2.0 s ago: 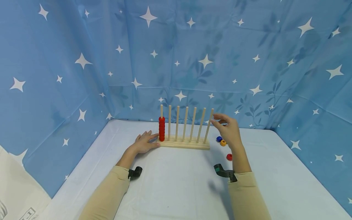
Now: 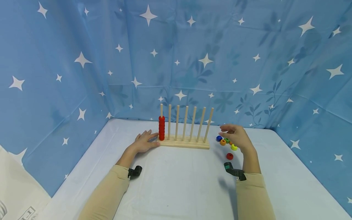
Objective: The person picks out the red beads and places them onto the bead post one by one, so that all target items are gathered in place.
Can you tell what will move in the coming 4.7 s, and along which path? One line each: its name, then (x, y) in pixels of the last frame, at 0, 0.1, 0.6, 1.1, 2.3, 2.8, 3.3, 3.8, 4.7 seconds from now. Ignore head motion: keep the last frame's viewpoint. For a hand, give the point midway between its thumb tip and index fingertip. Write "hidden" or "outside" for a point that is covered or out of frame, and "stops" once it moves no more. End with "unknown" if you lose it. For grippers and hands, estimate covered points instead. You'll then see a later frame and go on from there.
red bead: (230, 156) (230, 156) (230, 156) (230, 156) (230, 156) (230, 156) (228, 155) (228, 153) (226, 145)
right hand: (222, 131) (223, 132) (224, 135) (227, 138) (229, 150) (229, 155) (229, 158) (229, 157) (226, 147)

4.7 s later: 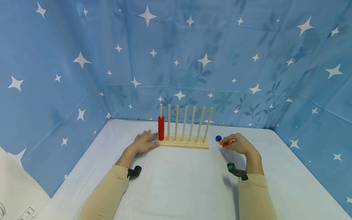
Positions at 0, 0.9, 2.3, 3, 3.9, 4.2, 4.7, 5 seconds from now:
red bead: (225, 145) (223, 139) (214, 133) (209, 125) (194, 118) (188, 113) (182, 108) (176, 106)
right hand: (226, 146) (223, 141) (214, 134) (210, 126) (195, 118) (189, 113) (182, 107) (176, 106)

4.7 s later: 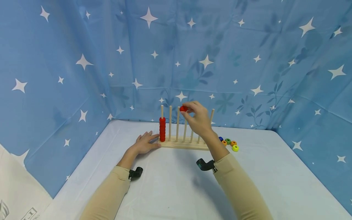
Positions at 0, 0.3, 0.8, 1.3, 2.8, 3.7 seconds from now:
red bead: (183, 109) (177, 108) (168, 107) (165, 104) (163, 104) (162, 116)
right hand: (184, 108) (178, 108) (169, 107) (165, 105) (163, 104) (163, 107)

